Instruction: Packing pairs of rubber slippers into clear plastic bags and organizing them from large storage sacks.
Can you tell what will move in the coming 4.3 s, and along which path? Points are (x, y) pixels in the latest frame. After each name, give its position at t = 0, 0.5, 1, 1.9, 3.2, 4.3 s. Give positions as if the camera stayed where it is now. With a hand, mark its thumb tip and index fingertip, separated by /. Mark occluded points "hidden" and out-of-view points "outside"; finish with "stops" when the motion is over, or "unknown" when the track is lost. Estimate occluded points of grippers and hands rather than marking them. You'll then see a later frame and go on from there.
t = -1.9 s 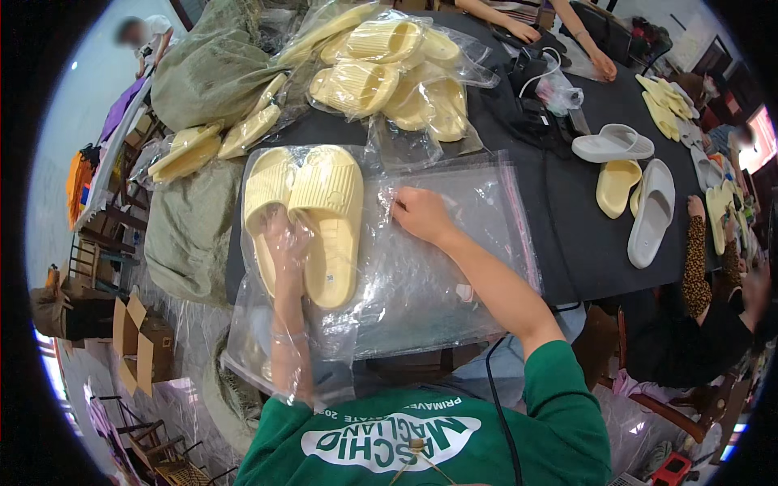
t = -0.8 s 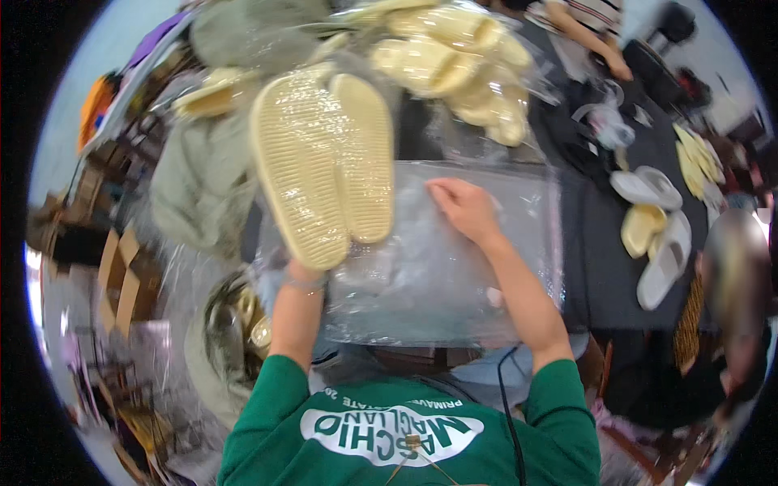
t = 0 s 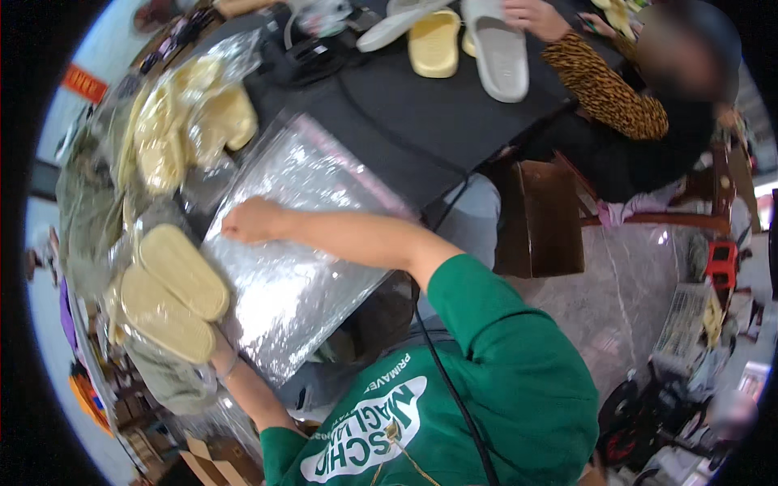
pair of yellow slippers: (174, 294) (185, 287) (176, 288) (160, 311) (234, 214) (232, 216)
clear plastic bag: (170, 298) (164, 299) (170, 303) (186, 297) (253, 205) (259, 199)
left hand: (216, 330)/(221, 305) (249, 345)/(259, 319) (244, 341)/(247, 317) (199, 309)/(188, 286) (277, 369)/(252, 322) (200, 293)/(184, 285)
right hand: (228, 237)/(229, 235) (221, 239)/(225, 241) (225, 240)/(231, 240) (240, 232)/(235, 220) (264, 197)/(260, 199) (255, 204)/(246, 193)

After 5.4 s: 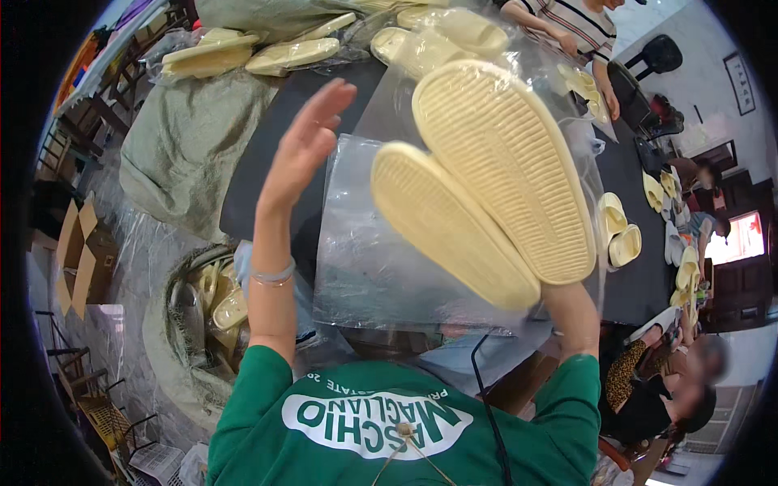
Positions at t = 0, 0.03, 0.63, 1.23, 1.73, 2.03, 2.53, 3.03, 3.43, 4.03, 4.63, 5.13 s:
pair of yellow slippers: (486, 188) (485, 197) (581, 279) (595, 247) (488, 235) (491, 231) (502, 235) (498, 231) (499, 232) (488, 231) (442, 231) (507, 228)
clear plastic bag: (480, 176) (483, 182) (488, 181) (440, 229) hidden hidden hidden hidden hidden hidden hidden hidden
stack of clear plastic bags: (407, 249) (407, 249) (428, 240) (429, 243) (420, 242) stops
left hand: (323, 129)/(331, 87) (342, 137)/(352, 100) (345, 187)/(339, 210) (339, 214)/(327, 231) (331, 230)/(323, 238) (346, 224)/(342, 188) (369, 191)/(362, 154) (366, 192)/(360, 154) (352, 178)/(341, 144) (389, 202)/(393, 166) (388, 208)/(391, 167) (370, 205)/(359, 169)
right hand: (539, 289)/(532, 281) (537, 290)/(531, 281) (565, 286)/(559, 277) (583, 259)/(578, 247) (492, 224)/(500, 221) (481, 224)/(491, 213) (486, 225)/(496, 211) (482, 227)/(492, 214) (483, 227)/(492, 215) (490, 226)/(497, 217) (451, 234)/(455, 217) (511, 221)/(520, 213)

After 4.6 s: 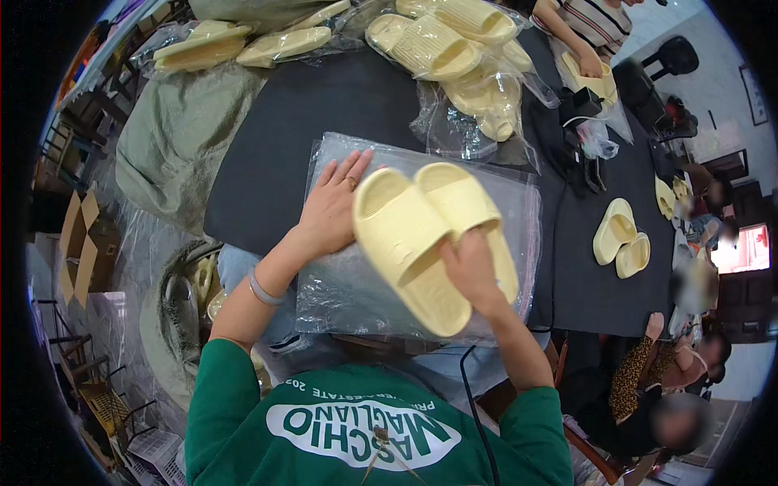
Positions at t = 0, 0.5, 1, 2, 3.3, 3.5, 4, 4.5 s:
pair of yellow slippers: (433, 241) (507, 235) (512, 233) (509, 232) (600, 236) (615, 256) stops
stack of clear plastic bags: (407, 243) (407, 243) (407, 243) (404, 246) (418, 240) (428, 238) (417, 240) (431, 222)
left hand: (377, 210)/(381, 165) (356, 208)/(345, 168) (308, 312)/(291, 301) (326, 279)/(316, 268) (317, 251)/(308, 242) (319, 250)/(310, 236) (310, 248)/(299, 220) (349, 197)/(348, 189)
right hand: (445, 241)/(451, 222) (513, 228)/(524, 219) (513, 223)/(524, 217) (515, 224)/(524, 217) (615, 241)/(610, 248) (626, 250)/(624, 255) (516, 273)/(540, 254) (519, 250)/(543, 227)

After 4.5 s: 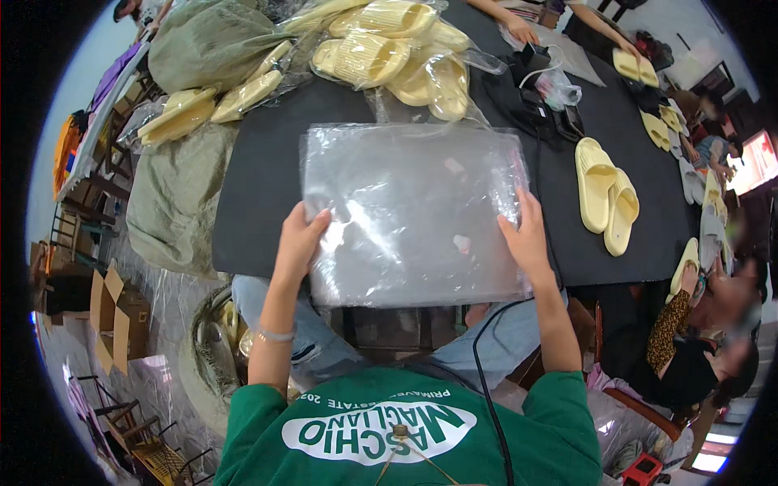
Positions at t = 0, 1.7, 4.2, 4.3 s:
stack of clear plastic bags: (416, 215) (406, 204) stops
left hand: (327, 210)/(327, 204) (314, 176)/(313, 173) (370, 205)/(356, 171) unknown
right hand: (503, 217)/(520, 188) (494, 181)/(512, 182) (405, 139)/(403, 124) (391, 127)/(395, 113)

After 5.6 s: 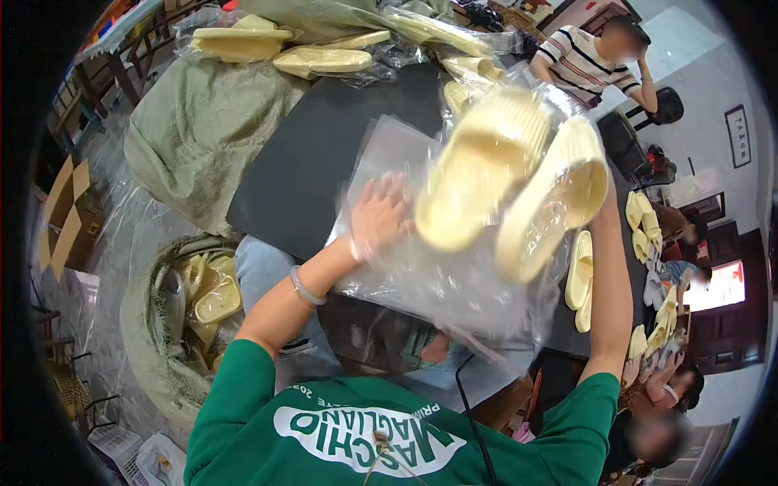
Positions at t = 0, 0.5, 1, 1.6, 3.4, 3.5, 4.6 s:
pair of yellow slippers: (517, 182) (490, 259) (473, 265) (480, 272) (449, 234) stops
clear plastic bag: (486, 219) (473, 253) (460, 263) (479, 273) (444, 238) (443, 239) (455, 234)
left hand: (412, 222)/(410, 189) (408, 222)/(408, 189) (403, 185)/(404, 179) (401, 214)/(401, 211) (340, 254)/(339, 217) (341, 253)/(339, 217) (397, 249)/(388, 203)
right hand: (592, 144)/(573, 130) (485, 173)/(472, 160) (542, 251)/(539, 250) (553, 272)/(565, 254) (514, 283)/(506, 284) (514, 284)/(506, 284) (498, 268)/(502, 239)

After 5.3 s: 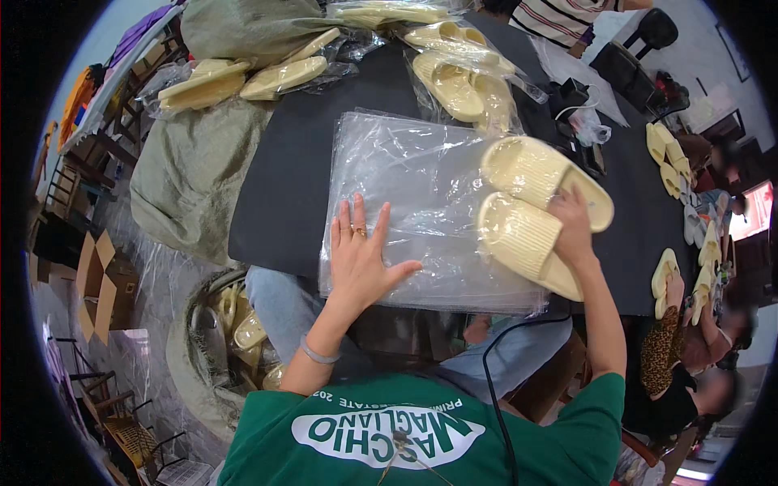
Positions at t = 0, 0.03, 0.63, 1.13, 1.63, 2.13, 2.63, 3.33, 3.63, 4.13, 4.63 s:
stack of clear plastic bags: (435, 213) (435, 213) (435, 213) (435, 213) (417, 216) (423, 218) stops
pair of yellow slippers: (541, 216) (551, 215) (518, 206) (487, 221) (485, 220) (494, 221) (433, 231) (491, 215) (496, 212) (491, 210) (598, 194)
clear plastic bag: (438, 209) (438, 210) (427, 211) (427, 211) (418, 212) (423, 217) stops
left hand: (415, 262)/(383, 204) (416, 264)/(385, 205) (410, 261)/(381, 205) (382, 153)/(363, 131) (336, 123)/(329, 128) (372, 244)/(350, 208) (366, 242)/(361, 210) (379, 254)/(359, 201) (417, 191)/(398, 149) (406, 189)/(391, 158) unknown
right hand: (535, 218)/(537, 204) (546, 218)/(549, 204) (529, 205)/(535, 191) (498, 209)/(498, 194) (497, 210)/(498, 191) (507, 211)/(509, 194) (443, 224)/(438, 204) (495, 204)/(504, 189) (510, 208)/(517, 188) (508, 203)/(513, 183) (559, 199)/(555, 186)

